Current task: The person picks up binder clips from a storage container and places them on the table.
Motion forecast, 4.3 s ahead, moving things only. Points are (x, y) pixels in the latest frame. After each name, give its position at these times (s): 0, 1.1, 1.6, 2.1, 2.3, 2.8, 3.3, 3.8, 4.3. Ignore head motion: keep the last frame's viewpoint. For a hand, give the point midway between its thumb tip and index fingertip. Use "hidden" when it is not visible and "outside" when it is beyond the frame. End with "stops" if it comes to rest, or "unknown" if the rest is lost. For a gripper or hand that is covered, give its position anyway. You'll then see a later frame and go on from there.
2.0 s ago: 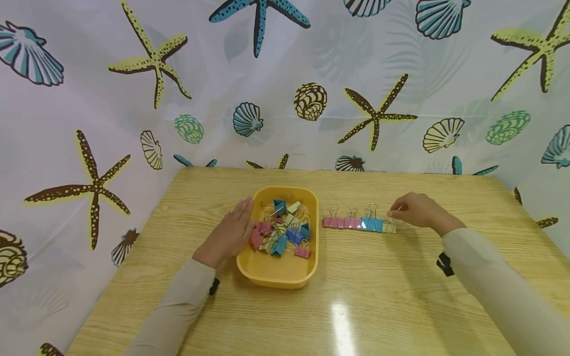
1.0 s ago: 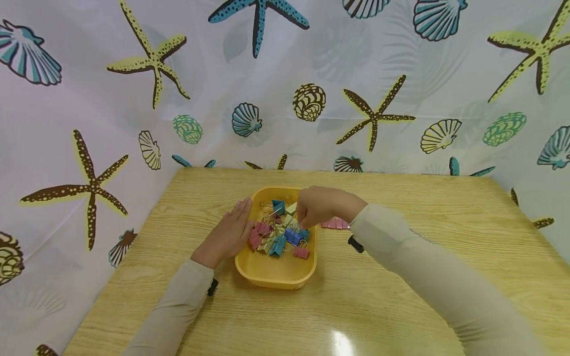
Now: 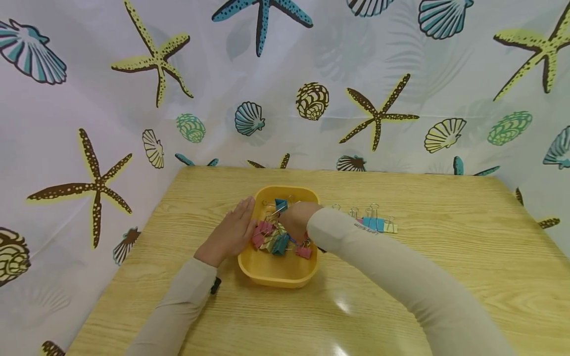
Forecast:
pink binder clip: (304, 252) (302, 258) (301, 257) (304, 241) (312, 234) (346, 216) (392, 213) (411, 222) (407, 228)
right hand: (299, 232) (302, 238) (307, 239) (315, 231) (322, 224) (349, 209) (386, 204) (403, 212) (400, 217)

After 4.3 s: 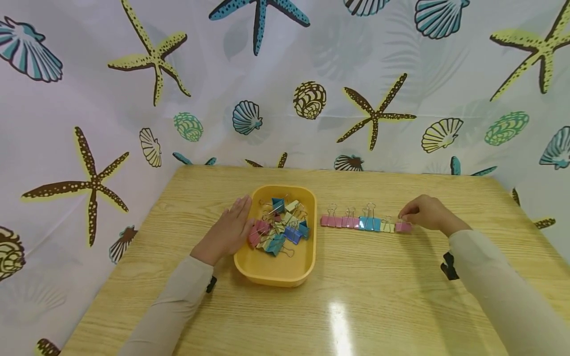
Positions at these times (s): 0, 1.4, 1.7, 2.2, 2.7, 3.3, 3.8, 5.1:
royal blue binder clip: (292, 235) (292, 235) (292, 235) (292, 235) (292, 235) (292, 235) (291, 237) (291, 224)
right hand: (397, 217) (397, 216) (388, 208) (319, 205) (291, 210) (294, 218) (295, 216) (298, 208)

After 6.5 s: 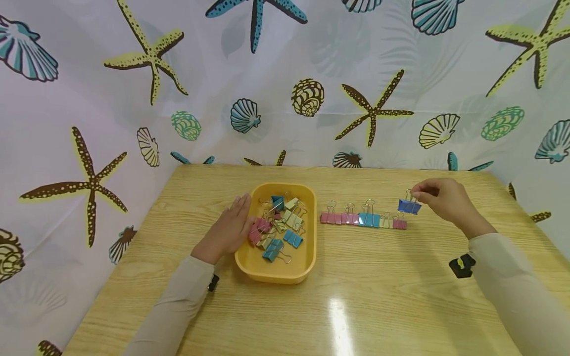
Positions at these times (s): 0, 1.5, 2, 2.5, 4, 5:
royal blue binder clip: (409, 207) (415, 225) stops
right hand: (407, 192) (408, 207) (407, 207) (407, 206) (287, 215) (293, 222)

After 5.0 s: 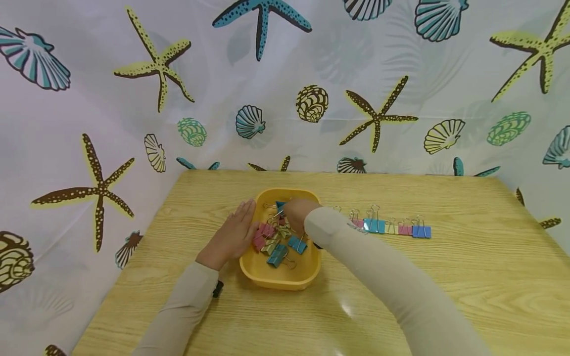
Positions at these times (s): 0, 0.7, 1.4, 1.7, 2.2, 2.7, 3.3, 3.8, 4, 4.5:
teal binder clip: (297, 244) (298, 247) (296, 238) (290, 232) (293, 218) (330, 194) (405, 188) (450, 214) (452, 224) (443, 232)
right hand: (297, 227) (301, 231) (301, 224) (295, 222) (297, 207) (336, 186) (407, 178) (448, 200) (448, 210) (437, 218)

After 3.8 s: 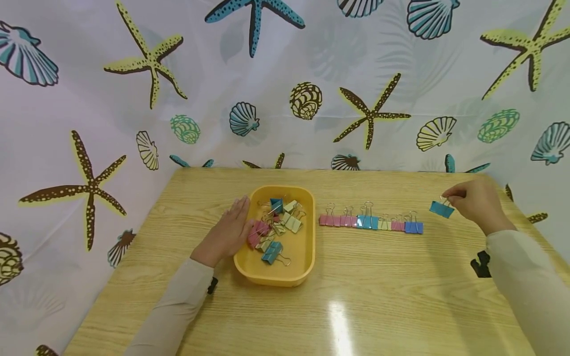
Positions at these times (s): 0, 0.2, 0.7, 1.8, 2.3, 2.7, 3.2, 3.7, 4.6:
teal binder clip: (441, 210) (443, 220) (434, 228) stops
right hand: (439, 196) (439, 206) (429, 214) (423, 213) (424, 213) (416, 206) (350, 197) (284, 221) (280, 249)

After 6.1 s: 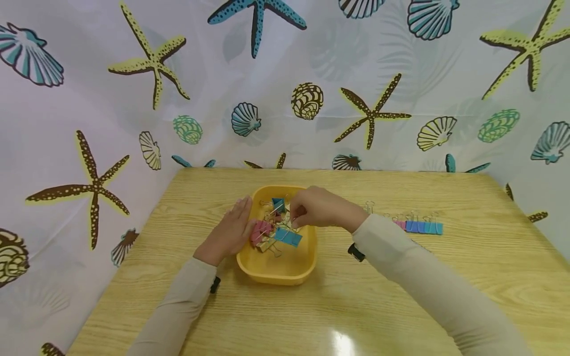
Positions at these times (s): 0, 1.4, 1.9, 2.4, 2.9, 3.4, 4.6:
large teal binder clip: (288, 237) (458, 225) (462, 226) (455, 228) stops
right hand: (295, 225) (449, 208) (453, 209) (447, 210) (445, 211) (446, 209) (339, 189)

